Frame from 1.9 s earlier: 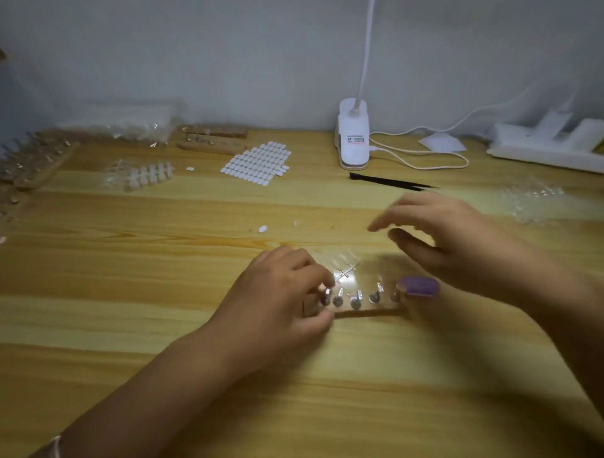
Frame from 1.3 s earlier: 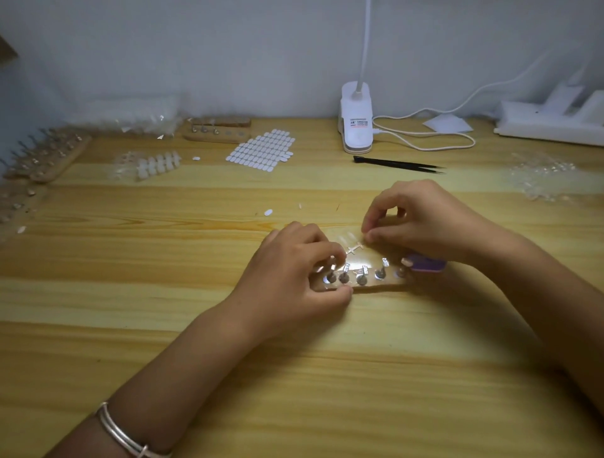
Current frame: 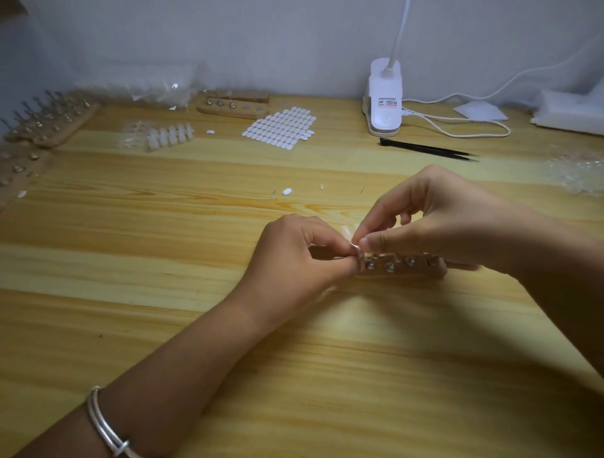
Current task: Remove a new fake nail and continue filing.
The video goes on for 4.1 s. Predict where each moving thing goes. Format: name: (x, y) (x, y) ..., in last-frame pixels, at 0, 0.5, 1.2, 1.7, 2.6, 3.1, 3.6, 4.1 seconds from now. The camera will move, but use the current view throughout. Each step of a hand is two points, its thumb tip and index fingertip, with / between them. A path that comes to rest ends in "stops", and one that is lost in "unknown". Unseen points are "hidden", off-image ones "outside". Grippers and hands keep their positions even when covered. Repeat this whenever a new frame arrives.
clear fake nail tip: (374, 223) (374, 223) (374, 223) (376, 226) (391, 226) (373, 250) (372, 243) (374, 254)
left hand: (366, 265)/(364, 258) (366, 263)/(363, 261) (364, 275)/(358, 257) (380, 271)/(369, 232) (381, 273)/(369, 225) (375, 263)/(376, 254) (377, 264)/(374, 258) (380, 261)/(365, 236)
right hand: (357, 244)/(355, 244) (356, 246)/(359, 252) (384, 229)/(369, 214) (378, 234)/(372, 219) (393, 225)/(394, 226) (382, 250)/(368, 251) (369, 246)/(374, 241) (379, 212)/(363, 207)

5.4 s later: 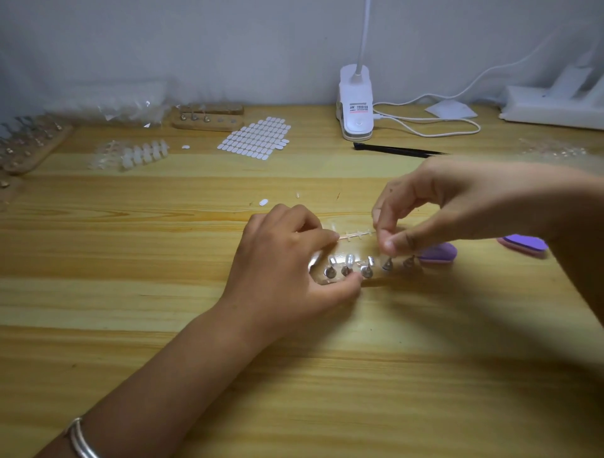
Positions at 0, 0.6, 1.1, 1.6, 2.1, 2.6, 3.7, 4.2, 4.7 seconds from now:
wooden nail stand with metal pegs: (366, 273) (369, 268) (369, 268) (364, 272) (364, 272) (364, 272) (375, 265) (365, 271) (365, 271)
clear plastic nail tip strip: (352, 235) (354, 236) (354, 236) (354, 236) (336, 243) (349, 240) hidden (345, 244) (326, 243)
clear fake nail tip: (383, 249) (369, 254) (366, 255) (370, 259) stops
clear fake nail tip: hidden hidden hidden hidden (335, 235) (373, 199) (391, 249) stops
left hand: (362, 274)/(344, 238) (381, 271)/(375, 260) (383, 268)/(375, 260) (363, 286)/(344, 242) (354, 284)/(326, 261) (353, 286)/(333, 254) (402, 259)/(390, 260) (377, 293)/(349, 232) (346, 300)/(310, 254)
right hand: (375, 264)/(378, 253) (360, 260)/(358, 253) (357, 262)/(359, 257) (353, 204)/(348, 213) (337, 237)/(335, 226) (368, 200)/(370, 202) (386, 248)/(399, 252) (376, 203)/(371, 212) (322, 234)/(322, 227)

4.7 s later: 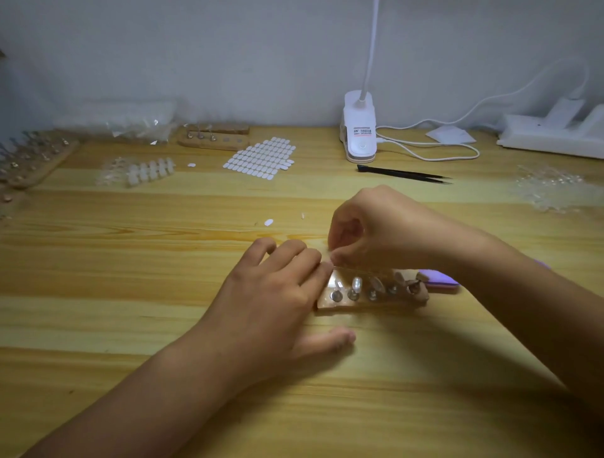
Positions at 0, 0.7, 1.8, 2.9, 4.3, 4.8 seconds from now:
purple and pink nail buffer: (439, 280) (439, 280) (439, 280) (439, 280) (465, 274) (459, 274)
clear plastic nail tip strip: (332, 265) hidden hidden hidden (366, 268) (377, 245)
clear fake nail tip: (329, 257) (424, 204) (424, 277) (427, 287) (423, 278) (423, 278)
left hand: (353, 326)/(314, 276) (376, 263)/(337, 275) (437, 271)/(416, 274) (436, 281)/(422, 285) (350, 254)/(351, 253) (358, 229)/(358, 233)
right hand: (327, 256)/(327, 248) (426, 204)/(424, 207) (426, 279)/(419, 274) (419, 277)/(411, 286) (474, 280)/(471, 271) (391, 247)/(389, 244)

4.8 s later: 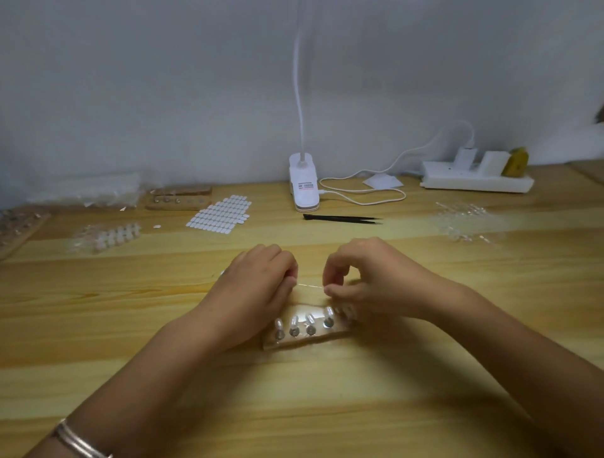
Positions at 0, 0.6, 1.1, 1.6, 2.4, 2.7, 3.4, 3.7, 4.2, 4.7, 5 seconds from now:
purple and pink nail buffer: (387, 303) (383, 303) (382, 293) (360, 322) (347, 334) (345, 331) (362, 313) (357, 318) (341, 339) (346, 339) (347, 344)
metal nail holder peg: (279, 333) (279, 333) (278, 332) (292, 338) (340, 368) (336, 365) (328, 355) (322, 349) (325, 363) (330, 369) (332, 372)
clear fake nail tip: (278, 324) (278, 324) (278, 324) (291, 329) hidden hidden (324, 344) (322, 336) hidden hidden hidden
left hand: (294, 273)/(295, 277) (241, 322)/(269, 312) (280, 341)/(281, 334) (289, 338)/(291, 338) (342, 389)/(342, 352) (340, 384)/(343, 345) (337, 374)/(332, 332) (333, 373)/(326, 321) (336, 387)/(328, 348) (346, 399)/(335, 356) (343, 398)/(337, 355)
right hand: (323, 286)/(323, 283) (438, 264)/(426, 254) (378, 308)/(376, 294) (353, 337)/(356, 318) (344, 356)/(346, 328) (338, 353)/(343, 329) (348, 338)/(360, 309) (349, 346)/(354, 311) (342, 353)/(340, 322) (357, 345)/(348, 323) (364, 349)/(353, 323)

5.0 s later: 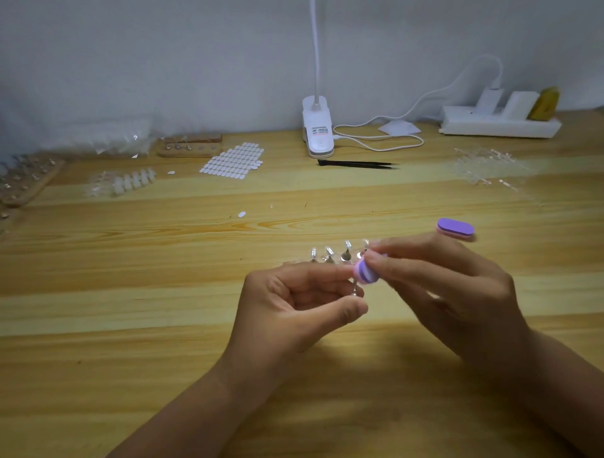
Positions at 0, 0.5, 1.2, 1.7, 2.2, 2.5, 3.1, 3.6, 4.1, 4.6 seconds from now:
purple and pink nail buffer: (367, 271) (362, 279) (367, 268) (364, 274) (429, 260) (412, 280) (409, 284) (416, 280) (409, 271) (410, 271)
metal nail holder peg: (355, 289) (353, 287) (351, 283) (346, 280) (349, 277) (348, 277) (346, 288) stops
clear fake nail tip: hidden hidden hidden hidden (357, 264) (349, 262) (358, 287) (356, 280) stops
left hand: (367, 307)/(361, 270) (367, 304)/(365, 267) (356, 299)/(357, 259) (354, 295)/(354, 254) (359, 290)/(361, 255) (355, 293)/(349, 256) (353, 295)/(346, 271) (352, 294)/(343, 272) (350, 289)/(352, 277) (346, 291)/(354, 282)
right hand: (386, 269)/(377, 243) (385, 275)/(379, 243) (382, 269)/(381, 239) (379, 270)/(379, 244) (415, 273)/(403, 256) (376, 284)/(359, 268) (365, 284)/(354, 278) (367, 281)/(362, 278) (366, 280)/(365, 288) (370, 284)/(366, 289)

